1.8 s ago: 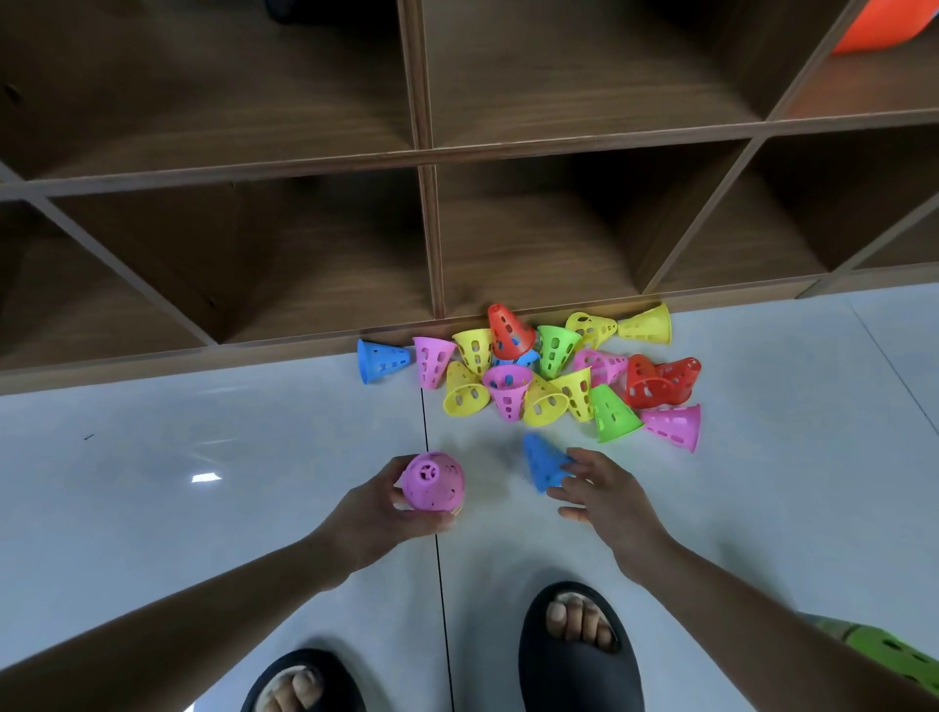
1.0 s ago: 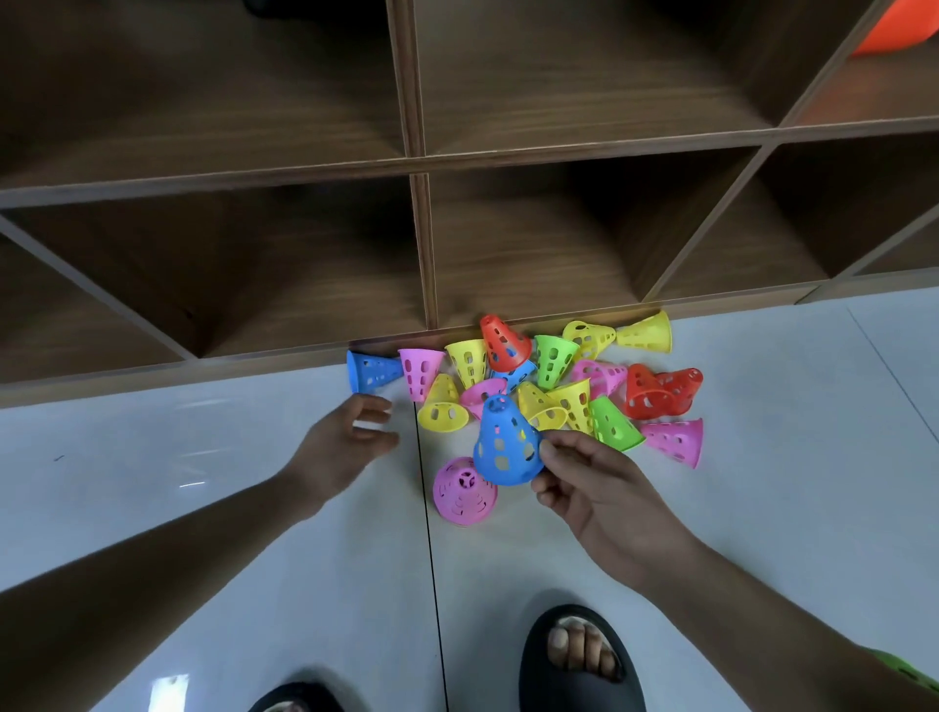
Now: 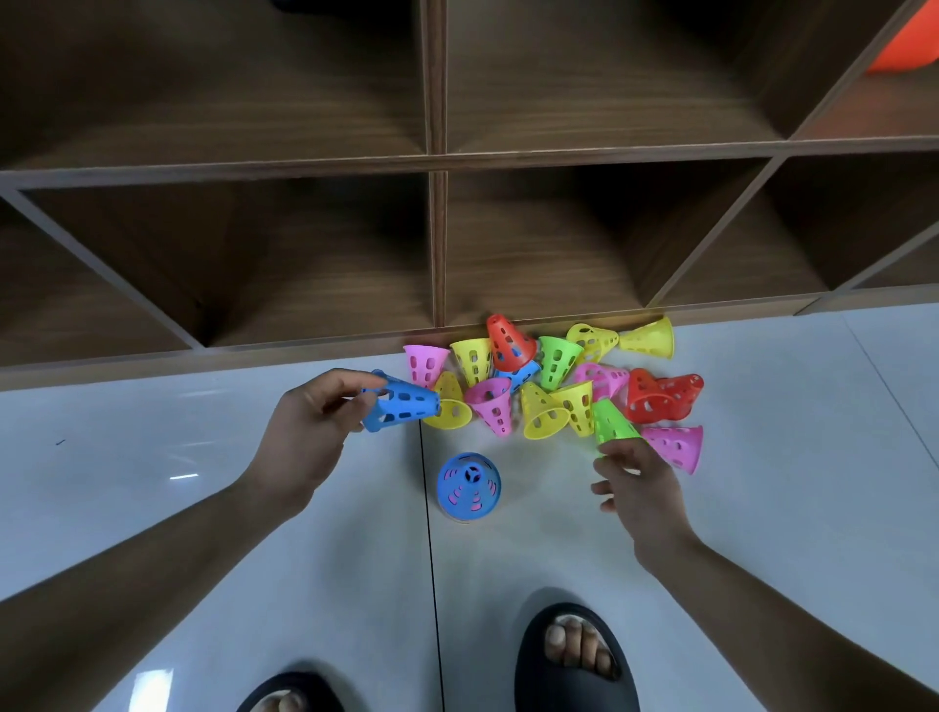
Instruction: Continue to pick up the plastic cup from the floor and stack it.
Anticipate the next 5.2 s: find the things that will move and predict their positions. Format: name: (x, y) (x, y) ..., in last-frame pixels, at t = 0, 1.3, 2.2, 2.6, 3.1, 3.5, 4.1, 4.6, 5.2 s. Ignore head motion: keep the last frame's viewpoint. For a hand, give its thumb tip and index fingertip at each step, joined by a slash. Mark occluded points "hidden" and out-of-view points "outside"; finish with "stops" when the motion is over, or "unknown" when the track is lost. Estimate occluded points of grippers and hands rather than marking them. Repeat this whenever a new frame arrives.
blue plastic cup: (401, 402) (454, 497) hidden hidden hidden hidden hidden hidden hidden
green plastic cup: (612, 423) (491, 480) (475, 491) (475, 491) (475, 491) (475, 491) hidden hidden hidden
yellow plastic cup: (449, 404) (449, 404) (453, 403) (441, 420) (454, 427) (458, 452) hidden hidden hidden
pink plastic cup: (675, 446) (675, 446) (676, 438) (644, 438) (549, 435) (534, 456) (472, 489) stops
pink plastic cup: (491, 404) (491, 404) (491, 404) (491, 404) (491, 404) (491, 404) (491, 404) (468, 440) (423, 438)
yellow plastic cup: (541, 413) (541, 413) (541, 413) (541, 413) (541, 413) (541, 413) (541, 413) (538, 413) (526, 439)
left hand: (366, 396)/(382, 384) (446, 452)/(454, 447) (438, 419)/(441, 388) (424, 414)/(432, 402) (418, 396)/(435, 384) (437, 409)/(461, 417) (435, 457)/(445, 454) (443, 435)/(459, 426) (401, 429)/(407, 417)
right hand: (603, 465)/(601, 453) (536, 483)/(521, 464) (696, 458)/(698, 453) (671, 456)/(663, 458) (587, 453)/(576, 458) (559, 464)/(549, 474) (535, 487)/(524, 491) (540, 437)/(537, 402) (556, 433)/(548, 428)

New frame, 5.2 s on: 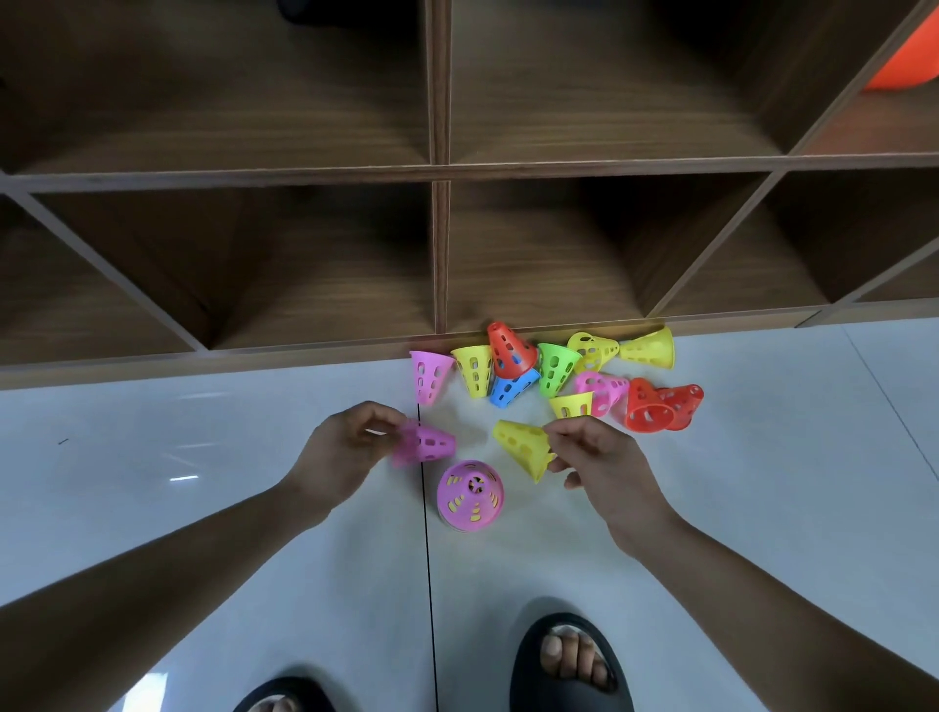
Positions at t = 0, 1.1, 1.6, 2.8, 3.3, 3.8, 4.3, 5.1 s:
pink plastic cup: (421, 443) (468, 461) (469, 495) (469, 495) (469, 495) (469, 495) hidden hidden
yellow plastic cup: (524, 446) (469, 510) hidden hidden hidden hidden hidden hidden
pink plastic cup: (430, 374) (430, 374) (430, 374) (429, 414) (431, 395) (455, 434) (470, 499) hidden
yellow plastic cup: (572, 407) (572, 407) (572, 407) (571, 433) (556, 409) (529, 392) (498, 443) (491, 495)
left hand: (400, 434)/(406, 422) (433, 432)/(449, 425) (431, 456)/(450, 445) (408, 405)/(401, 414) (390, 375)/(410, 387) (418, 405)/(444, 421) (440, 453)/(457, 477) (448, 472)/(461, 477)
right hand: (555, 441)/(546, 436) (526, 489)/(518, 486) (593, 445)/(593, 423) (586, 465)/(575, 441) (576, 438)/(574, 430) (573, 390)/(580, 408) (535, 436)/(539, 448) (531, 477)/(527, 478)

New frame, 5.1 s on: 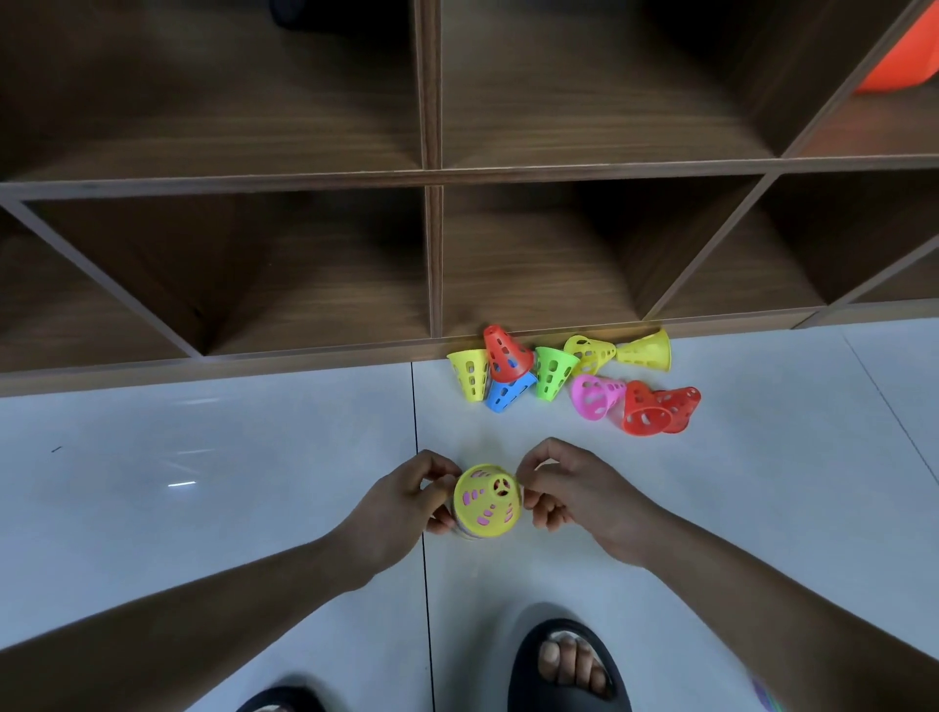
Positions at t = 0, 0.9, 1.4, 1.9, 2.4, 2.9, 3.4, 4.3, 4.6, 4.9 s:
pink plastic cup: (596, 396) (588, 383) (569, 403) (507, 466) (486, 498) (467, 527) hidden hidden hidden hidden
yellow plastic cup: (469, 373) (469, 373) (473, 391) (435, 406) (452, 386) (490, 494) (489, 500) (489, 500) (489, 500) hidden
red plastic cup: (641, 410) (641, 410) (641, 410) (641, 410) (641, 410) (641, 410) (614, 423) (522, 445) (495, 489) (488, 499)
red plastic cup: (506, 354) (506, 354) (506, 354) (506, 354) (506, 354) (506, 354) (506, 354) (455, 378) (448, 384) (440, 403)
left hand: (444, 477)/(458, 483) (455, 381)/(456, 344) (459, 393)/(456, 395) (424, 450)/(418, 432) (407, 391)/(413, 420) (462, 454)/(439, 498) (448, 453)/(434, 484) (457, 399)/(452, 368) (435, 399)/(439, 381) (421, 392)/(422, 383)
right hand: (528, 482)/(524, 483) (620, 424)/(603, 399) (588, 410)/(589, 420) (551, 464)/(552, 487) (520, 486)/(526, 508) (615, 432)/(622, 401) (624, 422)/(617, 417) (557, 453)/(533, 432) (530, 476)/(515, 459) (531, 473)/(524, 462)

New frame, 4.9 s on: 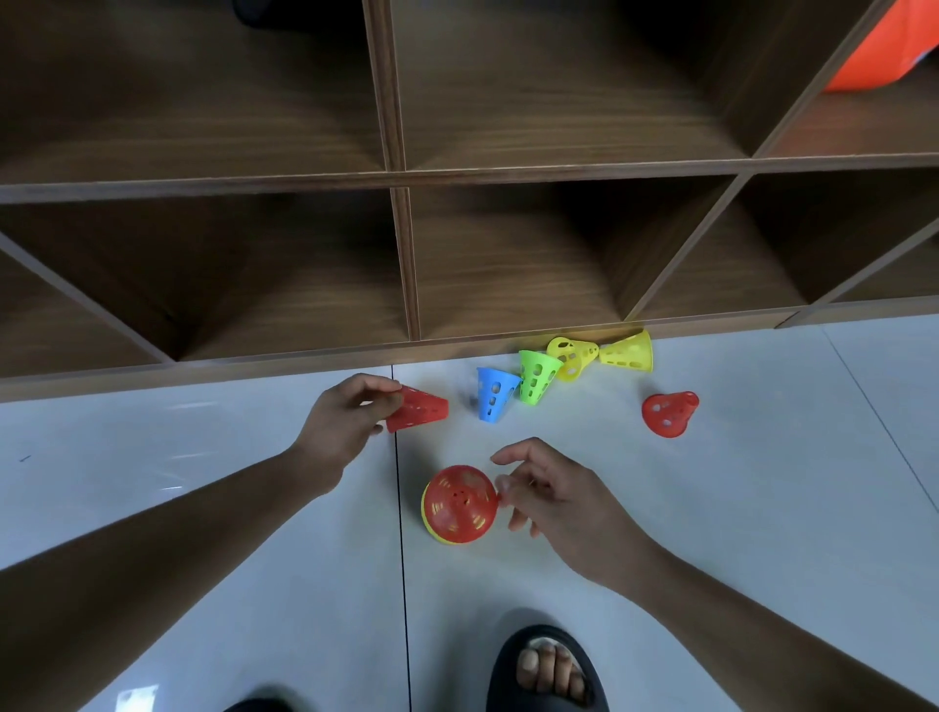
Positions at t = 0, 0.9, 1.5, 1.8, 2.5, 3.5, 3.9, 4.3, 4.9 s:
red plastic cup: (415, 408) (446, 443) (454, 508) (451, 532) hidden hidden hidden hidden hidden
red plastic cup: (669, 413) (651, 425) (540, 415) (477, 488) (463, 512) (463, 512) (463, 512) (463, 512) hidden
blue plastic cup: (496, 392) (496, 392) (496, 392) (496, 392) (496, 392) (479, 425) (462, 410) (473, 471) hidden
green plastic cup: (537, 374) (537, 374) (537, 374) (537, 374) (537, 374) (533, 415) (542, 407) (561, 427) (464, 511)
left hand: (397, 397)/(399, 388) (427, 397)/(447, 393) (442, 459)/(454, 441) (431, 475)/(440, 469) (459, 432)/(457, 436) (461, 421)/(470, 413) (426, 386)/(437, 382) (440, 428)/(452, 429) (424, 480)/(432, 479)
right hand: (505, 479)/(498, 469) (672, 428)/(668, 402) (576, 412)/(577, 417) (515, 470)/(528, 465) (525, 406)/(523, 408) (558, 416)/(554, 416) (581, 418)/(578, 406) (554, 446)/(539, 429) (515, 468)/(509, 462)

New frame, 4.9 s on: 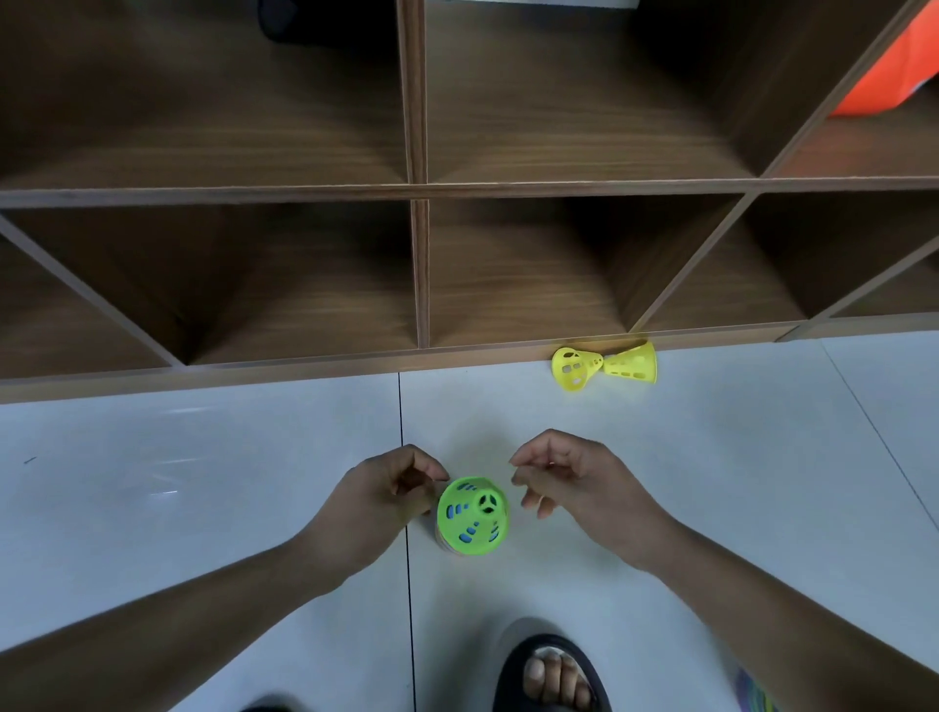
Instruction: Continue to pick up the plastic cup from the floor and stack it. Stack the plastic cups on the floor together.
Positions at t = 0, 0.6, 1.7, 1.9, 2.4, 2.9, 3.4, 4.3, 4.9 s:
yellow plastic cup: (632, 363) (662, 354) (491, 405) (469, 416) (477, 416) (525, 406) (481, 545) hidden hidden
yellow plastic cup: (575, 368) (575, 368) (575, 368) (575, 368) (456, 376) (407, 396) (451, 458) (475, 517) (475, 517)
left hand: (435, 487)/(443, 486) (417, 464)/(432, 464) (406, 445)/(414, 432) (417, 426)/(427, 406) (457, 402)/(461, 374) (372, 387)/(386, 378) (392, 449)/(414, 432) (543, 684)/(552, 696) outside
right hand: (525, 476)/(519, 470) (648, 378)/(674, 348) (499, 412)/(496, 379) (476, 421)/(474, 397) (498, 425)/(503, 425) (564, 411)/(555, 426) (517, 514)/(512, 543) outside outside

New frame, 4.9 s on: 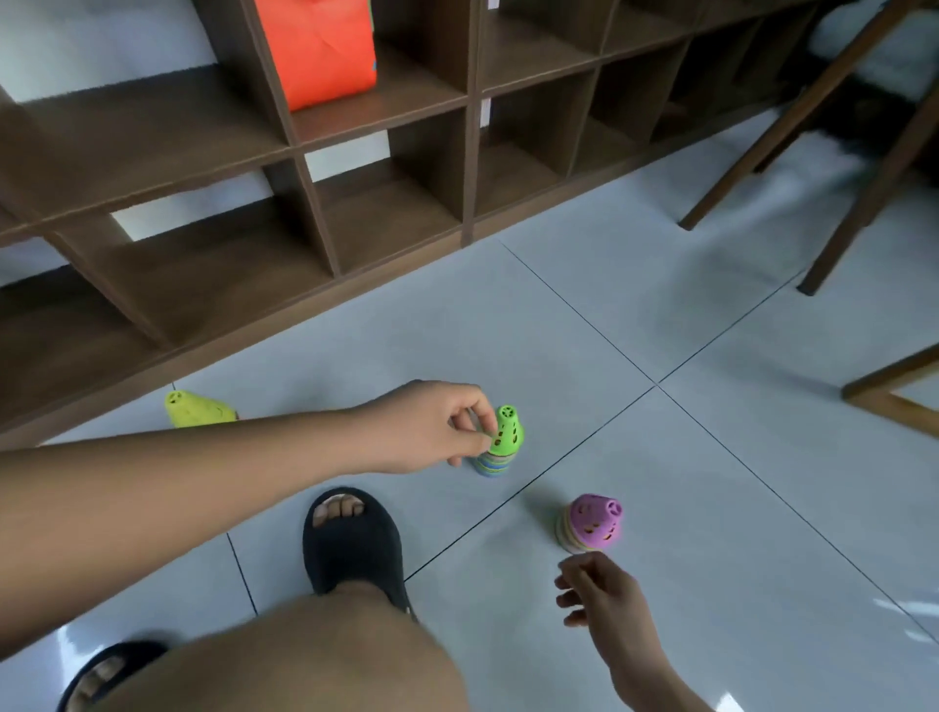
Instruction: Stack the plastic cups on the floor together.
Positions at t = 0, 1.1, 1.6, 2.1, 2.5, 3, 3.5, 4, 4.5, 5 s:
pink-topped stack of cups: (590, 523) (543, 506) (462, 454) (187, 367) (133, 363) (160, 404) (165, 394) stops
green-topped stack of cups: (500, 440) (500, 440) (500, 440) (500, 440) (500, 440) (500, 440) (500, 440) (507, 444) (468, 437) (361, 368)
left hand: (484, 444)/(489, 436) (523, 501)/(543, 486) (468, 444)/(474, 400) (163, 347)/(154, 307) (100, 336)/(87, 307) (139, 370)/(139, 342) (379, 374)/(384, 352) (507, 431)/(523, 415) (436, 426)/(443, 409) (325, 340)/(329, 312)
right hand: (570, 581)/(562, 584) (568, 526)/(561, 532) (489, 488)/(473, 497) (260, 400)/(249, 411) (210, 401)/(209, 409) (228, 433)/(233, 420) (420, 481)/(413, 479) (513, 497)/(509, 496) (490, 478)/(492, 466) (394, 416)/(390, 409)

